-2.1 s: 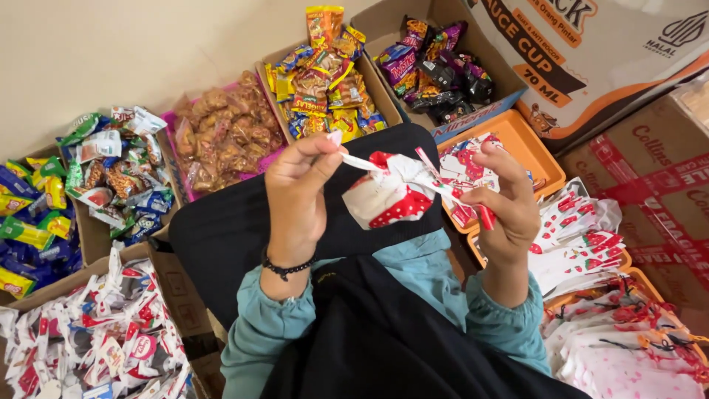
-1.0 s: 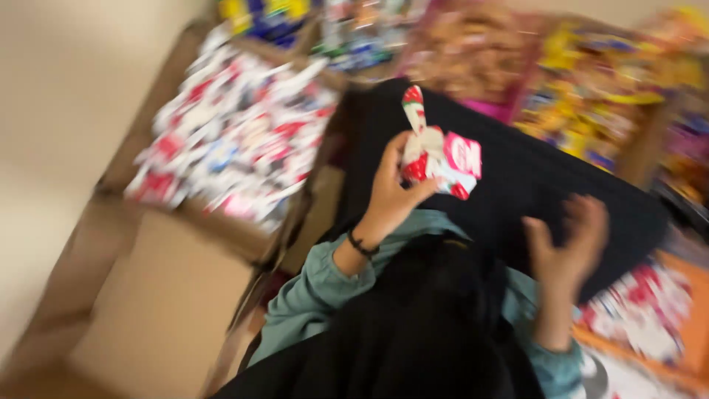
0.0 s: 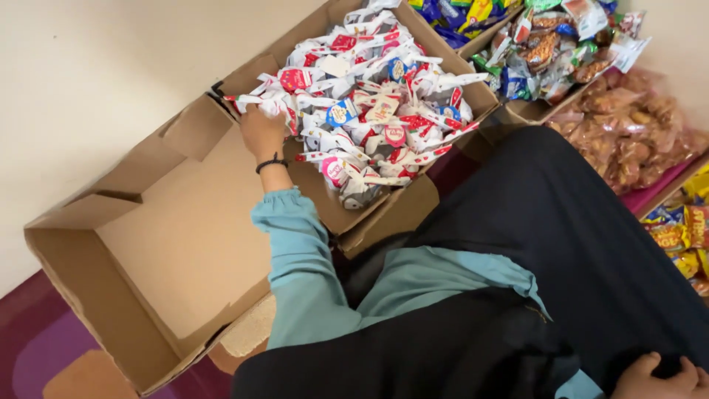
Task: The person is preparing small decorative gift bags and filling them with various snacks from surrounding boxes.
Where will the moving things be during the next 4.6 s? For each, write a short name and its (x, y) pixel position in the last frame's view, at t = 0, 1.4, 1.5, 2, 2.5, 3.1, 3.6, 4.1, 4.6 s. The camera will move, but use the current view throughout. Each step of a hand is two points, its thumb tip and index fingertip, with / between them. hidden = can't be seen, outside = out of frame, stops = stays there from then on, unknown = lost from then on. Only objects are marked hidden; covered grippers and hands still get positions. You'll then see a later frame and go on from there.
white and red strawberry gift bag: (267, 105) (281, 150) stops
left hand: (282, 114)/(260, 110) (543, 298)/(573, 279) (540, 290)/(566, 274) (546, 285)/(562, 272) (547, 295)/(561, 282) (543, 292)/(554, 278) (575, 321)/(589, 312) (708, 386)/outside (669, 280)/(683, 264)
right hand: (657, 356)/(683, 359) (667, 391)/(691, 392) outside outside outside outside outside outside (678, 277)/(695, 267)

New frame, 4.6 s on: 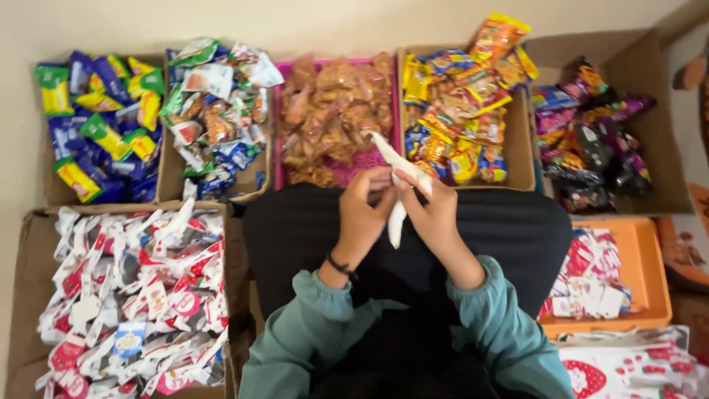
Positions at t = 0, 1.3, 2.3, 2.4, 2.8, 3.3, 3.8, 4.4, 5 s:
white penguin gift bag: (405, 181) (267, 122) (316, 128) (321, 131) (310, 126) (312, 120) (320, 136) (339, 135) (344, 135)
clear packet of brown snacks: hidden hidden (350, 121) (337, 127) (320, 139) hidden hidden (339, 143) (344, 144)
left hand: (399, 189)/(393, 172) (282, 154)/(245, 123) (326, 146)/(304, 108) (333, 151)/(314, 113) (342, 154)/(324, 112) (333, 152)/(323, 103) (330, 151)/(334, 116) (269, 102)/(249, 84) (268, 113)/(258, 95)
right hand: (399, 184)/(396, 172) (353, 138)/(352, 124) (364, 127)/(367, 130) (350, 133)/(350, 124) (329, 146)/(317, 135) (354, 163)/(342, 146) (349, 128)/(350, 119) (378, 112)/(383, 115) (379, 114)/(392, 116)

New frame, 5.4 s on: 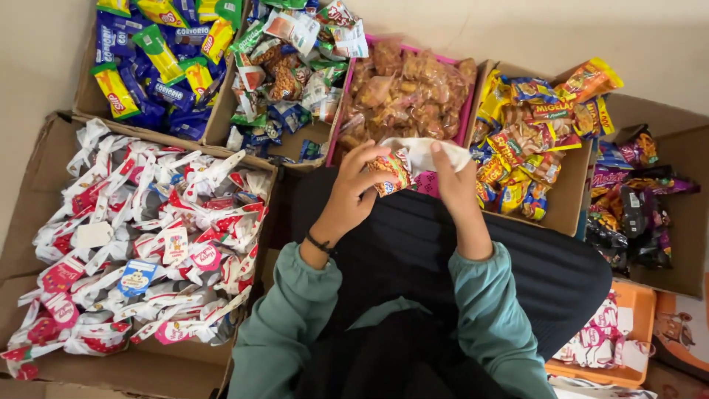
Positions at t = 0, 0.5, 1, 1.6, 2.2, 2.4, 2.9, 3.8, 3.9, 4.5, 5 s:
white penguin gift bag: (422, 156) (398, 146) (374, 168) (312, 154) (326, 145) (335, 144) (348, 146) (388, 187) (385, 196) (369, 234) (384, 223)
small peanut snack packet: (391, 171) (364, 171) (358, 176) (335, 163) (315, 152) (322, 153) (335, 154) (360, 196) (364, 203) (364, 229) (359, 226)
small blue cookie packet: hidden hidden hidden hidden hidden hidden (194, 132) (377, 195) (384, 193) (387, 229) (392, 210)
left hand: (376, 178)/(398, 179) (360, 172)/(381, 164) (360, 182)/(363, 183) (312, 188)/(303, 183) (180, 96)/(166, 84) (201, 98)/(183, 81) (203, 110)/(207, 108) (381, 232)/(381, 208) (368, 245)/(352, 215) (396, 255)/(338, 186) (388, 237)/(343, 181)
right hand: (434, 147)/(428, 145) (389, 167)/(393, 173) (393, 159)/(372, 153) (283, 198)/(296, 189) (373, 118)/(372, 111) (379, 119)/(380, 113) (394, 123)/(393, 117) (432, 171)/(426, 165) (444, 172)/(437, 171) (426, 232)/(428, 235) (348, 254)/(365, 214)

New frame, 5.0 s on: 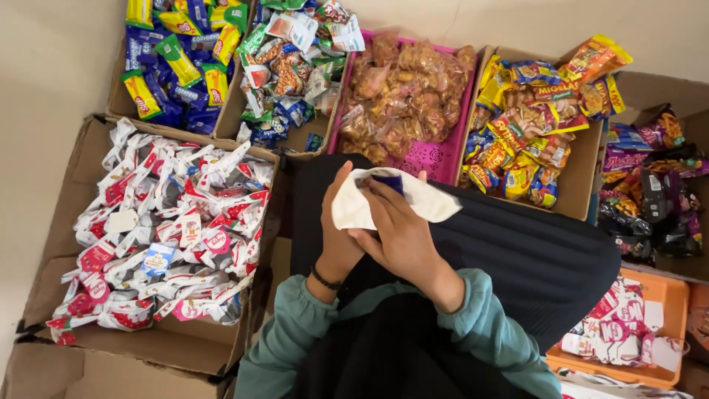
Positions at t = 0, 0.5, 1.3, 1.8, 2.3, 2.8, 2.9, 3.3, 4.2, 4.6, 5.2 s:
white penguin gift bag: (382, 197) (365, 197) (392, 200) (402, 202) (405, 211) (403, 210) (405, 208) (397, 203) (395, 208) stops
left hand: (389, 212)/(343, 160) (379, 213)/(339, 170) (399, 229)/(383, 211) (386, 202)/(381, 183) (392, 200)/(394, 184) (383, 210)/(361, 178) (401, 217)/(385, 194) (385, 173)/(384, 173) (387, 176)/(385, 178) (384, 172)/(384, 180) (384, 172)/(378, 177)
right hand: (346, 226)/(361, 188) (373, 242)/(410, 162) (397, 219)/(411, 185) (403, 228)/(424, 185) (436, 202)/(429, 194) (414, 192)/(413, 190) (408, 189)/(409, 188) (409, 178)/(410, 182) (396, 182)/(397, 176) (393, 181)/(394, 179) (390, 181)/(393, 175)

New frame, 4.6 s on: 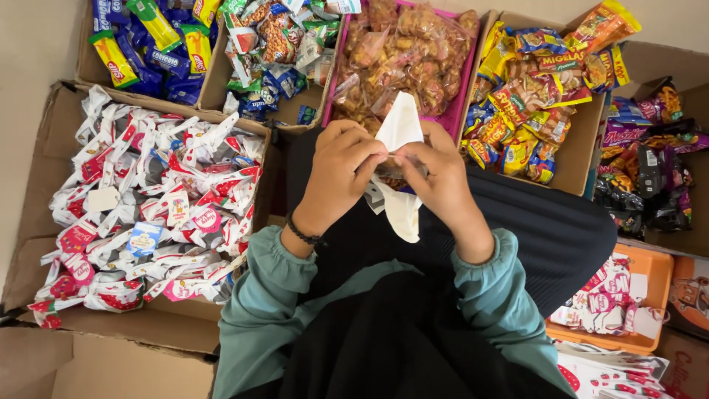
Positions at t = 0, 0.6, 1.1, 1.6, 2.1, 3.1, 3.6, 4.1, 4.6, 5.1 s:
white penguin gift bag: (395, 188) (394, 189) (394, 184) (398, 188) (398, 179) (407, 167) (404, 148) (408, 187) (444, 207) (503, 237)
small blue cookie packet: hidden hidden hidden hidden hidden hidden (418, 151) (432, 170) hidden hidden
left hand: (388, 147)/(387, 155) (388, 147)/(381, 152) (384, 149)/(381, 155) (390, 151)/(385, 157) (390, 147)/(378, 152) (384, 154)/(399, 132) (388, 155)/(382, 121) (398, 193)/(401, 165) (443, 192)/(438, 174) (502, 227)/(506, 191)
right hand: (396, 157)/(397, 155) (393, 157)/(396, 151) (397, 157)/(407, 159) (393, 158)/(396, 153) (401, 162)/(412, 158) (396, 164)/(402, 151) (372, 189)/(399, 146) (404, 203)/(414, 164) (468, 182)/(476, 172) (573, 211)/(556, 201)

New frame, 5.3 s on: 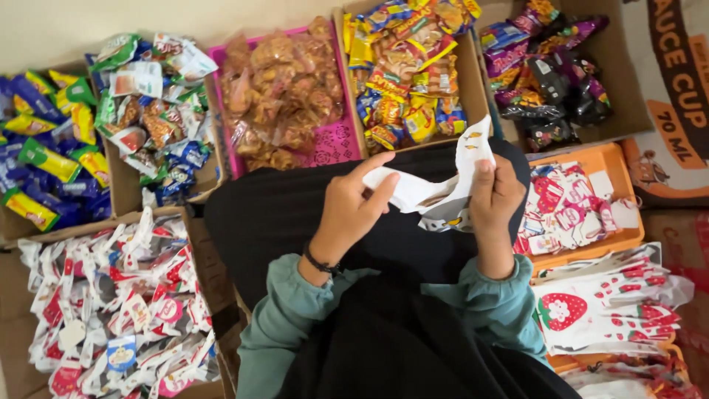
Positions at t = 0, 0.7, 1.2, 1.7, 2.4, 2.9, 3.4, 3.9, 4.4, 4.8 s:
white penguin gift bag: (443, 203) (464, 206) (501, 216) (504, 214) (485, 209) (468, 208) (456, 206) (444, 205) (465, 206) (455, 216)
small blue cookie packet: hidden hidden hidden (531, 202) (510, 197) (492, 197) (481, 193) (470, 194) (491, 192) hidden
small paper gift tag: hidden hidden hidden hidden hidden hidden (585, 209) (590, 182) (536, 207) (521, 209)
left hand: (397, 183)/(397, 159) (450, 203)/(449, 195) (501, 223)/(487, 206) (498, 193)/(478, 216) (481, 189)/(481, 184) (461, 191)/(461, 185) (449, 189)/(451, 186) (434, 192)/(431, 204) (450, 189)/(431, 214) (440, 186)/(440, 185)
right hand: (485, 164)/(479, 159) (525, 160)/(503, 169) (581, 175)/(586, 174) (665, 207)/(671, 204) (528, 211)/(533, 214) (540, 210)/(539, 211) (616, 205)/(611, 207) (584, 191)/(591, 194) (559, 196)/(571, 189) (496, 202)/(499, 197)

